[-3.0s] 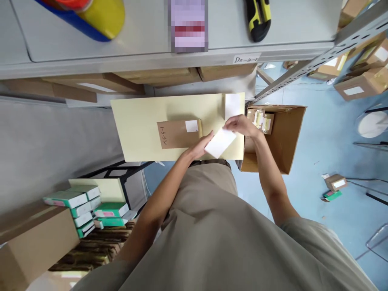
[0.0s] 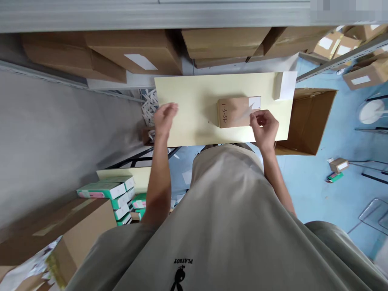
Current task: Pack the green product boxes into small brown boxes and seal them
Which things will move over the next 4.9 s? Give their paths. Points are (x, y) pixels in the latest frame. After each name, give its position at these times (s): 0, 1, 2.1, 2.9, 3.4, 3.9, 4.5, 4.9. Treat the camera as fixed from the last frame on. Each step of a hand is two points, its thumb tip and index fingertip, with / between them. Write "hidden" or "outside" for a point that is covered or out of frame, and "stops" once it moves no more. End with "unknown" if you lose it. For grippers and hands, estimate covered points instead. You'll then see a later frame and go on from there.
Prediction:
white shipping label: (246, 112) (250, 115) (238, 113) (237, 112) (236, 112) (237, 113) (236, 113) (241, 112)
right hand: (250, 114)/(251, 118) (260, 111)/(257, 116) (249, 110)/(253, 116) (250, 111)/(249, 114) (248, 110)/(248, 113) (240, 121)/(245, 105) (231, 125)/(239, 106) (220, 125)/(227, 105)

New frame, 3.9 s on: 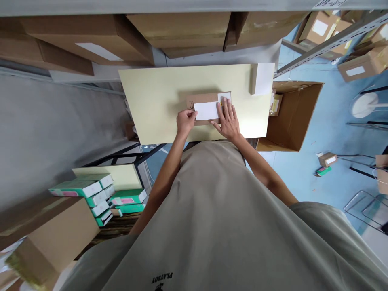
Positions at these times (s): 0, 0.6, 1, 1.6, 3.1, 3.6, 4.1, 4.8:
white shipping label: (208, 111) (206, 111) (212, 110) (212, 112) (274, 125) (294, 131) (306, 110) hidden
small brown sealed box: (209, 107) (209, 107) (209, 107) (209, 107) (282, 125) (302, 128) (316, 109) (312, 118)
left hand: (197, 111)/(197, 114) (197, 112)/(197, 114) (196, 112)/(197, 114) (194, 113)/(193, 110) (262, 139)/(256, 128) (288, 133)/(289, 121) (297, 108)/(301, 96) (259, 137)/(264, 130)
right hand: (209, 121)/(216, 102) (200, 125)/(209, 103) (190, 124)/(197, 102) (189, 125)/(195, 104) (285, 139)/(283, 127) unknown

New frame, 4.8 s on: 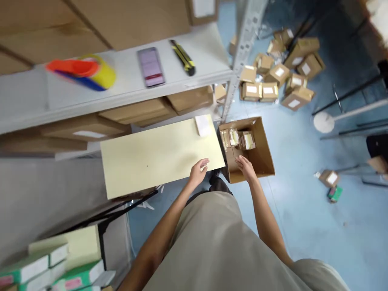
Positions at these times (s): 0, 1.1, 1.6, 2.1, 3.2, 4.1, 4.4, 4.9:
green product box: hidden outside outside outside (67, 281) (77, 176) (83, 174) (84, 164)
left hand: (207, 167)/(210, 160) (111, 283)/(111, 285) (103, 282)/(111, 284) unknown
right hand: (238, 155)/(237, 155) outside/(69, 288) outside outside (69, 258)/(75, 239) (107, 180)/(119, 162) (113, 183)/(125, 163) (108, 170)/(118, 168)

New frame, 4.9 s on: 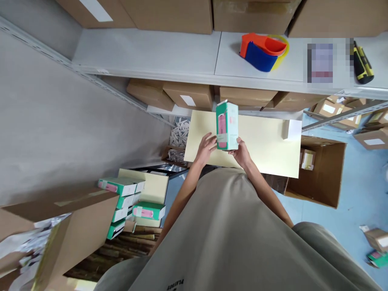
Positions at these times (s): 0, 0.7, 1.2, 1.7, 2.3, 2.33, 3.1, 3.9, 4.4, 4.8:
green product box: (227, 126) (208, 128) (213, 130) (224, 139) (227, 139) (227, 139) (227, 138) (229, 129) (224, 127) (232, 128)
left hand: (215, 139)/(211, 132) (212, 147)/(207, 137) (217, 149)/(209, 139) (225, 158)/(218, 148) (227, 159)/(219, 147) (227, 159)/(219, 147) (227, 157)/(220, 146) (230, 150)/(221, 139) (222, 149)/(217, 145) (231, 151)/(216, 142)
right hand: (235, 138)/(231, 139) (223, 136)/(223, 135) (225, 144)/(227, 145) (244, 169)/(243, 169) (247, 185)/(242, 178) (247, 185)/(242, 178) (246, 170)/(245, 172) (232, 141)/(238, 126) (228, 128)/(230, 114) (223, 130)/(237, 108)

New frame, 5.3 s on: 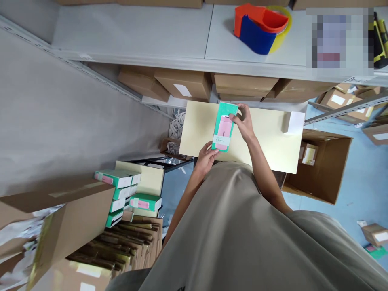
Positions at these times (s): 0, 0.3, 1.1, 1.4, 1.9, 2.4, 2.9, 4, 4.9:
green product box: (225, 127) (228, 128) (223, 128) (220, 131) (220, 132) (219, 131) (218, 129) (209, 143) (213, 135)
right hand: (223, 117)/(229, 101) (228, 111)/(228, 104) (220, 110)/(224, 108) (221, 112)/(222, 112) (218, 117)/(219, 113) (223, 113)/(224, 110) (222, 115)/(225, 113) (214, 153)/(209, 152) (222, 128)/(221, 136)

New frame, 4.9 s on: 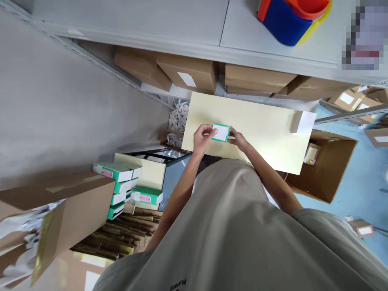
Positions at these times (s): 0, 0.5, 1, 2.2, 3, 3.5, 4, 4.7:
green product box: (220, 133) (238, 140) (176, 119) (200, 110) stops
flattened brown cardboard box: (85, 273) (85, 273) (85, 273) (85, 273) (85, 273) (92, 278) outside outside
left hand: (219, 129)/(213, 128) (226, 150)/(224, 145) (173, 133)/(168, 132) (156, 171)/(153, 170) (125, 260)/(128, 255) (110, 288)/(120, 277) outside outside
right hand: (230, 126)/(227, 134) (245, 134)/(249, 133) (178, 111)/(182, 106) (181, 138)/(180, 130) (111, 261)/(125, 248) (97, 287)/(109, 266) outside outside

